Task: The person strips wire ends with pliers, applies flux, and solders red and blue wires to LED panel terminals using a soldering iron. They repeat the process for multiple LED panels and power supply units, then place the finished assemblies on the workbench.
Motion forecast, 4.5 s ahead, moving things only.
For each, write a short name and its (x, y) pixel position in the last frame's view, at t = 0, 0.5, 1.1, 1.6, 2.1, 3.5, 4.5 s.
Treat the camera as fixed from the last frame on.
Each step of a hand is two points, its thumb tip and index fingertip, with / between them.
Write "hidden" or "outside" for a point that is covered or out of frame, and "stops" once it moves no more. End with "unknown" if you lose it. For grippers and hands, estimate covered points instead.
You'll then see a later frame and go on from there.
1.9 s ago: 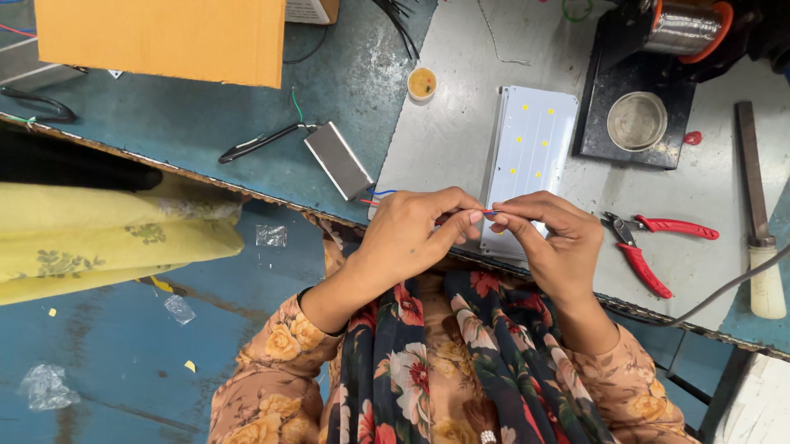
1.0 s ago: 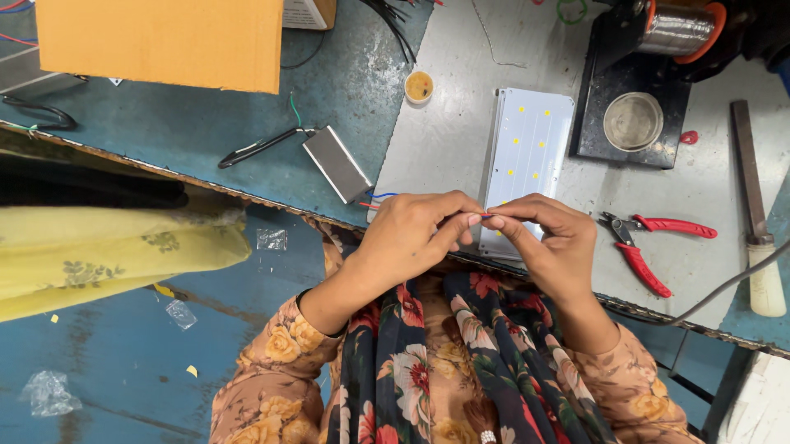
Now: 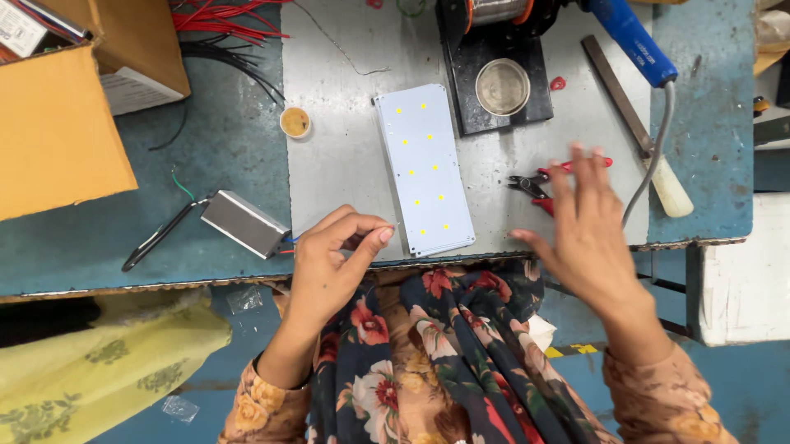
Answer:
silver LED driver with red and blue wires: (244, 224) (237, 232) (227, 240) (228, 239) (226, 238) (229, 238) (243, 234)
red-handled cutting pliers: (552, 187) (553, 190) (546, 202) (437, 241) (437, 243) (443, 242) (431, 309)
left hand: (387, 231)/(385, 228) (382, 237)/(388, 232) (373, 241)/(382, 231) (372, 247)/(381, 235) (374, 250)/(381, 239) (370, 259)/(379, 249) (343, 242)/(355, 233)
right hand: (515, 231)/(554, 165) (551, 218)/(562, 168) (518, 213)/(521, 195) (430, 254)/(424, 227) (432, 257)/(422, 228) (437, 252)/(420, 224) (420, 338)/(398, 316)

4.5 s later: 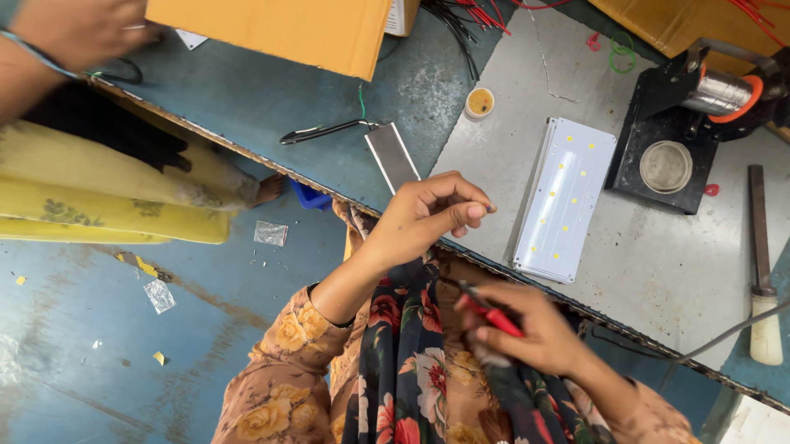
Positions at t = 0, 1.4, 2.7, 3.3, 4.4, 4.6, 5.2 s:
silver LED driver with red and blue wires: (393, 158) (389, 143) (374, 162) (375, 164) (392, 165) (406, 158) (391, 147)
red-handled cutting pliers: (489, 313) (675, 281) stops
small white cup of flux: (479, 104) (479, 104) (497, 183) (500, 180) hidden hidden hidden
left hand: (478, 211)/(486, 209) (455, 170)/(459, 167) (475, 179)/(465, 186) (477, 182)/(465, 187) (512, 190)/(493, 167) (516, 198)/(510, 169) (489, 152)/(489, 155)
right hand: (481, 332)/(466, 303) (508, 165)/(534, 112) (499, 193)/(502, 167) (497, 188)/(508, 162) (761, 226)/(781, 229) (776, 200)/outside outside

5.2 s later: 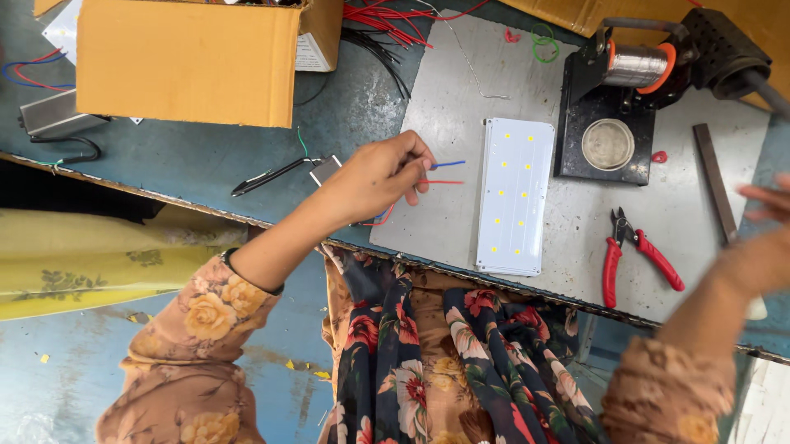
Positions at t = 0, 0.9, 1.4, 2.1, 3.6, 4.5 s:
silver LED driver with red and blue wires: (331, 176) (349, 204) (351, 202) (326, 187) stops
blue-handled soldering iron: (780, 107) (635, 139) (617, 129) (603, 128) (599, 138) (597, 180)
left hand: (425, 164)/(428, 166) (433, 166)/(428, 161) (422, 152)/(426, 140) (412, 182)/(417, 175) (442, 153)/(454, 140) (454, 159)/(459, 146)
right hand: (783, 179)/(759, 171) (647, 148)/(648, 150) (640, 137)/(627, 142) (632, 137)/(620, 140) (641, 147)/(619, 149) (626, 212)/(641, 196)

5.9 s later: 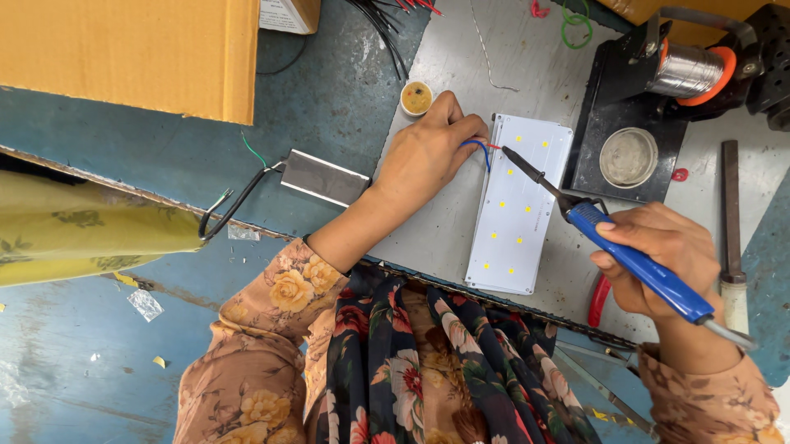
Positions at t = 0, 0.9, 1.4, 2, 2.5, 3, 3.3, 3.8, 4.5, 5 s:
blue-handled soldering iron: (601, 231) (647, 153) (639, 149) (645, 227) (622, 225) (610, 233) (608, 232) (590, 236) (597, 236) (604, 235)
left hand: (478, 146)/(478, 136) (479, 149)/(481, 139) (481, 150)/(481, 139) (485, 150)/(482, 141) (485, 152)/(481, 140) (482, 153)/(480, 141) (484, 154)/(480, 141) (483, 155)/(478, 144) (485, 158)/(479, 145) (491, 158)/(482, 147)
right hand: (586, 248)/(615, 227) (673, 168)/(670, 157) (678, 161)/(662, 150) (665, 249)/(683, 226) (630, 248)/(651, 223) (603, 254)/(634, 228) (601, 251)/(630, 227) (577, 255)/(606, 237) (583, 250)/(611, 235) (592, 246)/(619, 229)

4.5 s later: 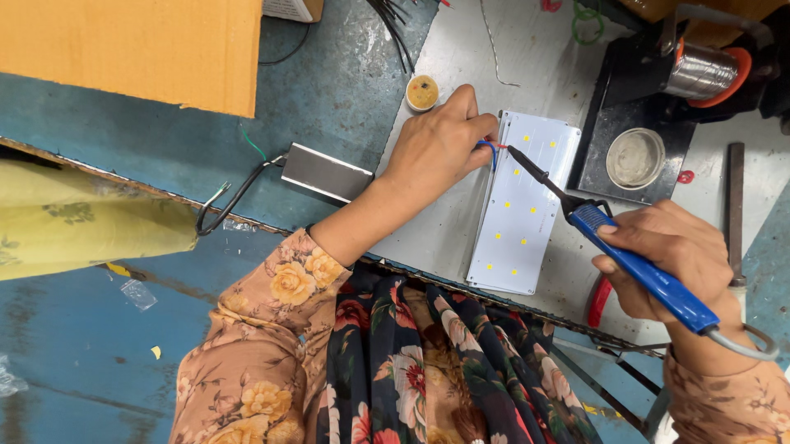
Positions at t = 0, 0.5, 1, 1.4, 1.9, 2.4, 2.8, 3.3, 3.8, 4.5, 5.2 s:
blue-handled soldering iron: (604, 232) (611, 231) (611, 231) (610, 233) (639, 226) (656, 160) (646, 143) (641, 148) (650, 151) (655, 246) (618, 245)
left hand: (490, 151)/(484, 138) (496, 152)/(487, 141) (494, 153)/(488, 141) (494, 154)/(488, 141) (496, 153)/(489, 141) (463, 162)/(473, 152) (459, 163)/(467, 152) (462, 152)/(466, 149) (472, 161)/(470, 151) (486, 156)/(489, 147) (486, 162)/(493, 149)
right hand: (590, 245)/(618, 231) (598, 242)/(627, 224) (601, 244)/(630, 225) (599, 246)/(630, 230) (632, 243)/(666, 223) (679, 171)/(684, 167) (667, 156)/(666, 148) (667, 161)/(661, 152) (690, 161)/(672, 152) (672, 269)/(700, 247) (623, 269)/(651, 241)

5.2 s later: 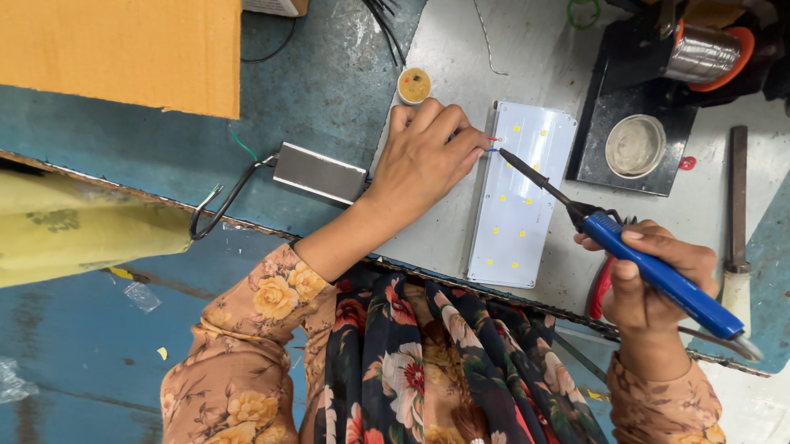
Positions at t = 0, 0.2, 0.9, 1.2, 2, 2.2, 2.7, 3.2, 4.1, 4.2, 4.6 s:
blue-handled soldering iron: (614, 238) (607, 238) (634, 228) (650, 159) (660, 162) (650, 231) (604, 238) (606, 236) (589, 233) (584, 233) (595, 238)
right hand: (618, 263)/(647, 234) (606, 259)/(634, 229) (631, 247)/(667, 227) (670, 177)/(686, 158) (706, 179)/(702, 163) (677, 245)/(697, 225) (604, 260)/(631, 231) (601, 250)/(621, 232) (578, 250)/(603, 228) (571, 250)/(593, 231) (576, 254)/(601, 236)

